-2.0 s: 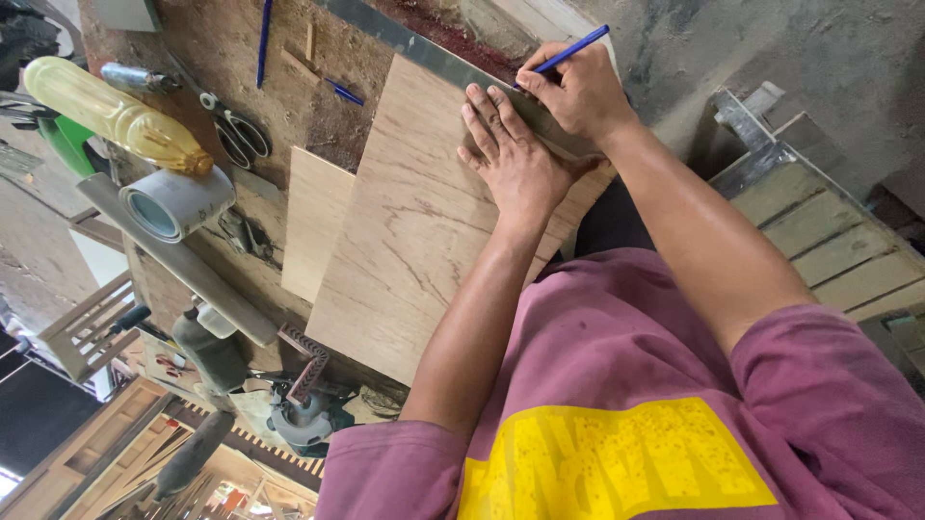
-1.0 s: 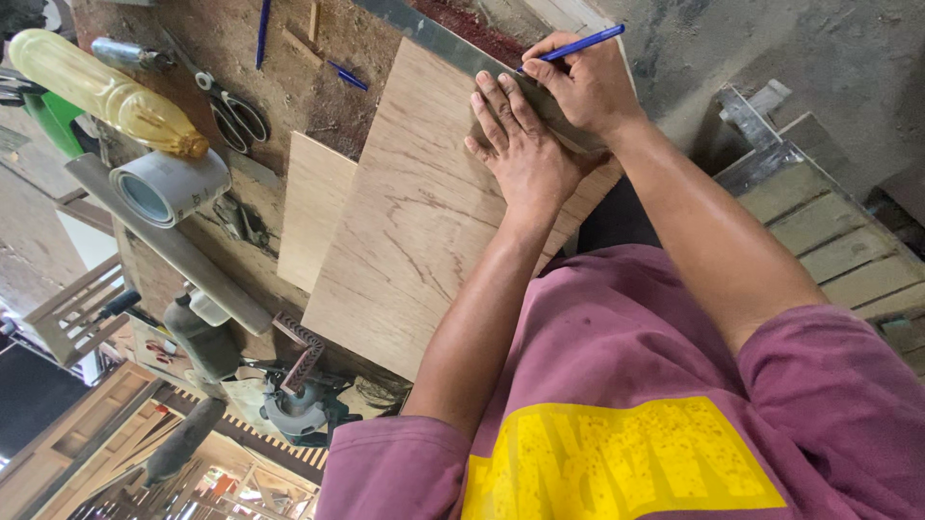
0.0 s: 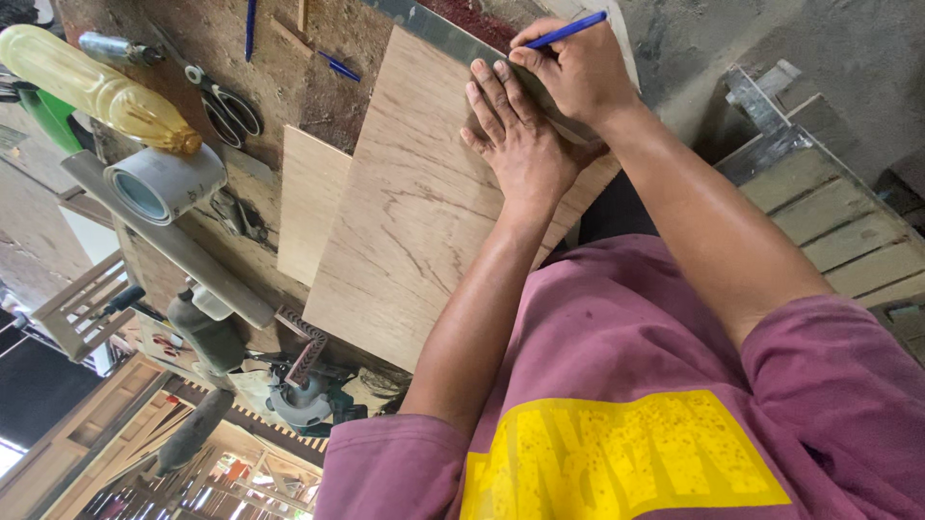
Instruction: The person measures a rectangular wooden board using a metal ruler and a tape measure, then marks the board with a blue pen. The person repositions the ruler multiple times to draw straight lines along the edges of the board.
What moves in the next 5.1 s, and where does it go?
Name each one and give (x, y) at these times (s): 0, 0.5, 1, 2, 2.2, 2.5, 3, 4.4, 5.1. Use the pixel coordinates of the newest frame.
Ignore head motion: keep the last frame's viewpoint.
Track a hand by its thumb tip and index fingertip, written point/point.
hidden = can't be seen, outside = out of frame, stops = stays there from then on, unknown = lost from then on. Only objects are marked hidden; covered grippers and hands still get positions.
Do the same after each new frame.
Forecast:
blue pen: (561, 33) (526, 24) (540, 22) (668, 113) (674, 161) (712, 128) (584, 49) (502, 2) (514, 12)
metal ruler: (434, 32) (434, 31) (436, 31) (461, 51) (465, 54) (462, 51) (437, 37) (434, 31) (437, 39)
right hand: (512, 53)/(517, 46) (490, 44)/(496, 39) (506, 53)/(516, 50) (625, 130)/(634, 130) (655, 166)/(666, 173) (657, 131)/(654, 137) (536, 66)/(542, 58) (480, 18)/(487, 17) (494, 32)/(499, 31)

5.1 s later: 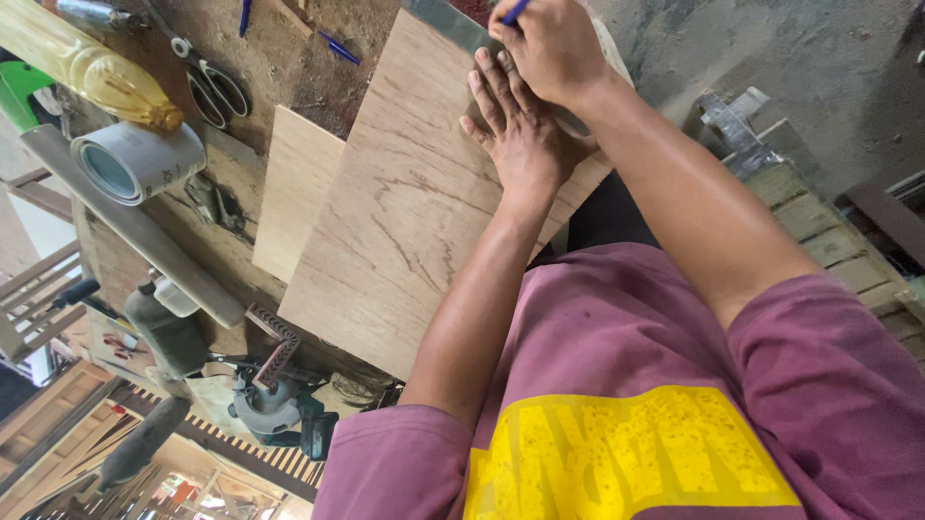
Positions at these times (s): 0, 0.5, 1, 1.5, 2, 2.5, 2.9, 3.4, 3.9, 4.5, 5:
blue pen: (515, 12) (611, 75) (669, 195) (659, 161) (678, 120) (704, 118) (754, 115) (827, 126) (566, 115) (475, 101) outside
metal ruler: (445, 22) (449, 25) (460, 31) (451, 32) (342, 14) stops
large rectangular plywood board: (412, 202) (412, 202) (412, 202) (421, 210) (446, 195) (461, 190) (470, 188) (455, 208) (383, 319) (387, 421) (343, 280)
small plywood board: (296, 192) (296, 192) (296, 192) (296, 192) (296, 192) (296, 192) (296, 192) (296, 192) (296, 192) (339, 204) (362, 10)
left hand: (613, 132)/(498, 56) (616, 134)/(496, 58) (608, 140)/(493, 54) (565, 147)/(489, 41) (398, 96)/(299, 68) (404, 105)/(364, 102) (403, 120)/(369, 112) (391, 115)/(385, 131) (245, 424)/(235, 424) outside/(272, 518) (261, 279)/(240, 302)
right hand: (495, 29)/(500, 29) (569, 91)/(580, 90) (667, 190)/(664, 183) (620, 146)/(614, 151) (634, 108)/(633, 117) (654, 116)/(650, 121) (688, 112)/(666, 123) (732, 116)/(712, 144) (520, 116)/(532, 96) (428, 108)/(456, 107) outside

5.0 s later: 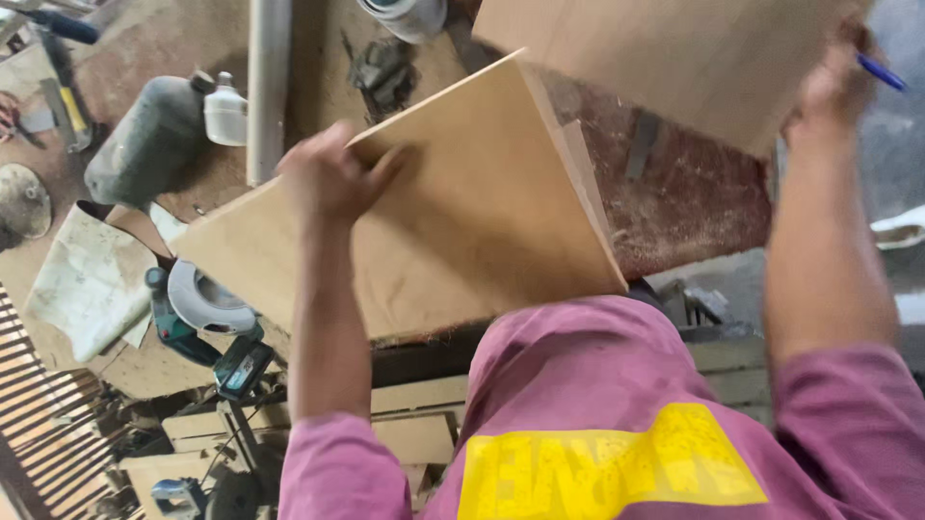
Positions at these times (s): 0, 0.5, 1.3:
blue pen: (877, 71) (851, 136) (820, 212)
large rectangular plywood board: (426, 217) (473, 204) (566, 182)
small plywood board: (672, 51) (656, 47) (632, 43)
left hand: (411, 155)/(355, 159) (509, 133)/(459, 138) (663, 74)/(603, 45)

